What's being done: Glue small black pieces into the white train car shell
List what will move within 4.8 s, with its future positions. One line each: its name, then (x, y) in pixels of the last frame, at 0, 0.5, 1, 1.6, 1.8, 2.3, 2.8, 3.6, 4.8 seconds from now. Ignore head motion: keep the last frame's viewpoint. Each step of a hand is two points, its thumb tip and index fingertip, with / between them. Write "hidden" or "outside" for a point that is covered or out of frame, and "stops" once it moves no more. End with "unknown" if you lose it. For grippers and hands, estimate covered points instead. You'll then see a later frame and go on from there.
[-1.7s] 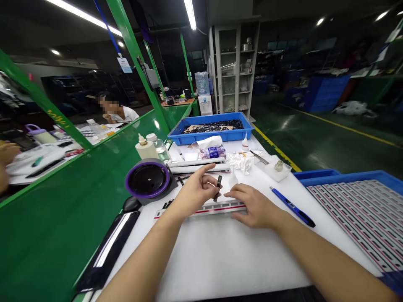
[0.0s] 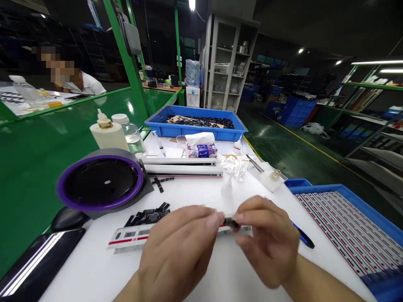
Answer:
black plastic strip: (230, 223) (233, 221) (235, 219) (231, 214) (232, 217) (229, 221) (226, 217) (209, 205) (233, 210)

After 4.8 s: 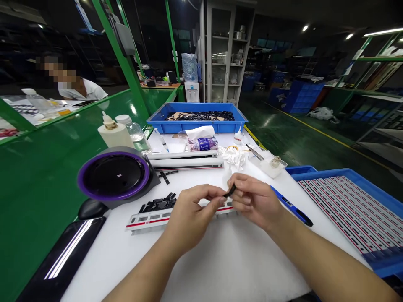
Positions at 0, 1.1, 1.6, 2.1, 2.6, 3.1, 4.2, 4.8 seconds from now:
black plastic strip: (229, 192) (181, 187) hidden hidden hidden hidden hidden hidden
black plastic strip: (165, 177) (165, 177) hidden hidden hidden (222, 183) (234, 193) (223, 198)
small black piece: hidden (219, 242) (216, 249) (250, 183) stops
left hand: (225, 197)/(226, 200) (176, 191)/(179, 193) (169, 185)/(174, 187) (170, 182)/(171, 189) (166, 181)/(173, 182) (227, 188)/(223, 189) (234, 199)/(237, 202) (226, 199)/(228, 202)
right hand: (233, 186)/(232, 191) (226, 207)/(220, 209) (229, 242)/(231, 248) (256, 182)/(253, 182) (252, 163)/(251, 173) (231, 180)/(227, 182) (234, 184)/(236, 192) (245, 178)/(244, 185)

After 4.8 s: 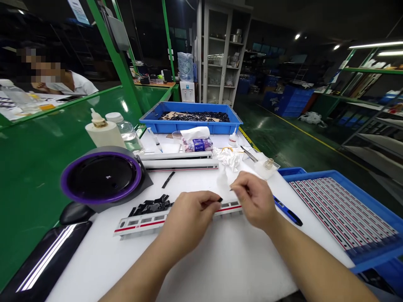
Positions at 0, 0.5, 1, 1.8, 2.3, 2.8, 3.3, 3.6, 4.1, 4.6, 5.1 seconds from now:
black plastic strip: (217, 200) (214, 192) (220, 191) (219, 190) (219, 190) (220, 192) (219, 188) (219, 187) (221, 190) (219, 187) (233, 202)
left hand: (220, 201)/(222, 203) (216, 188)/(209, 187) (218, 196)/(216, 192) (220, 196)/(217, 206) (219, 196)/(216, 207) (220, 198)/(215, 211) (221, 194)/(219, 203) (222, 193)/(220, 204) (223, 197)/(223, 206) (218, 193)/(218, 201) (224, 210)/(234, 209)
right hand: (240, 180)/(239, 186) (243, 172)/(240, 175) (229, 191)/(226, 189) (229, 191)/(223, 187) (236, 189)/(231, 186) (226, 192)/(227, 192) (232, 188)/(232, 190) (230, 187)/(221, 184) (235, 191)/(226, 190) (231, 187)/(227, 183) (236, 196)/(235, 198)

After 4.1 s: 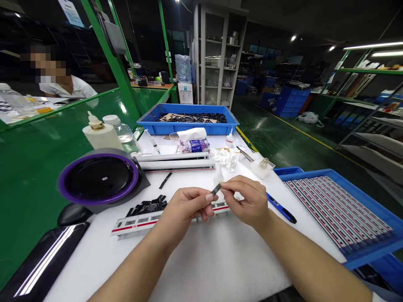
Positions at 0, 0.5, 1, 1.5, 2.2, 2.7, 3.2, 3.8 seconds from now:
white train car shell with red stripe: (156, 220) (156, 220) (156, 220) (179, 217) (139, 237) (132, 235) (131, 241) (139, 233)
black plastic strip: (215, 190) (213, 187) (226, 201) hidden hidden hidden hidden hidden
small black piece: hidden hidden hidden (225, 183) (220, 202) (207, 204) (205, 201) (207, 196)
left hand: (217, 197)/(217, 205) (212, 193)/(213, 201) (218, 208)/(228, 208) (172, 190)/(173, 198) (188, 220)/(199, 214) (184, 222)/(192, 204) (189, 212)/(205, 203) (197, 205)/(209, 201)
right hand: (228, 190)/(219, 189) (225, 186)/(221, 183) (229, 195)/(228, 197) (228, 182)/(228, 185) (227, 201)/(225, 206) (214, 208)/(214, 214) (214, 206)/(207, 209) (217, 181)/(217, 167)

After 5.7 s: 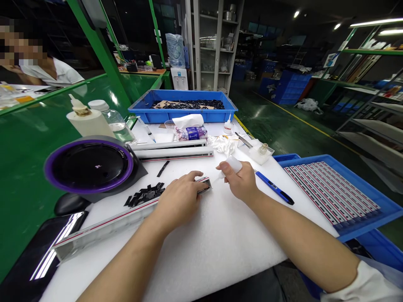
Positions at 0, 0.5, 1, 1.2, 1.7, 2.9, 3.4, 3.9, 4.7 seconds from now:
thin needle applicator: hidden hidden hidden hidden hidden (263, 144) (271, 139) (217, 176) (217, 176)
right hand: (221, 162)/(219, 175) (221, 161)/(219, 173) (222, 160)/(221, 171) (223, 160)/(221, 169) (238, 146)/(233, 141) (266, 140)/(266, 142) (272, 133)/(274, 139) (216, 169)/(226, 176) (214, 171)/(223, 177)

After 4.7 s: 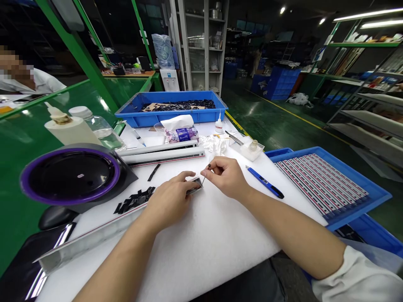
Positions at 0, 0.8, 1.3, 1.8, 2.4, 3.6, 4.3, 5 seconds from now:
white train car shell with red stripe: (128, 222) (125, 223) (127, 222) (130, 220) (127, 220) hidden (179, 228) (192, 215)
small black piece: (229, 170) (229, 170) (229, 170) (229, 170) (229, 169) (208, 164) (109, 257) hidden
thin needle applicator: (205, 176) (261, 136) (261, 139) hidden hidden hidden hidden hidden
right hand: (203, 172)/(211, 177) (271, 125)/(272, 133) (259, 133)/(263, 128) (227, 156)/(221, 157) (235, 170)/(230, 172) (210, 166)/(209, 165) (128, 267)/(116, 275) (151, 243)/(140, 257)

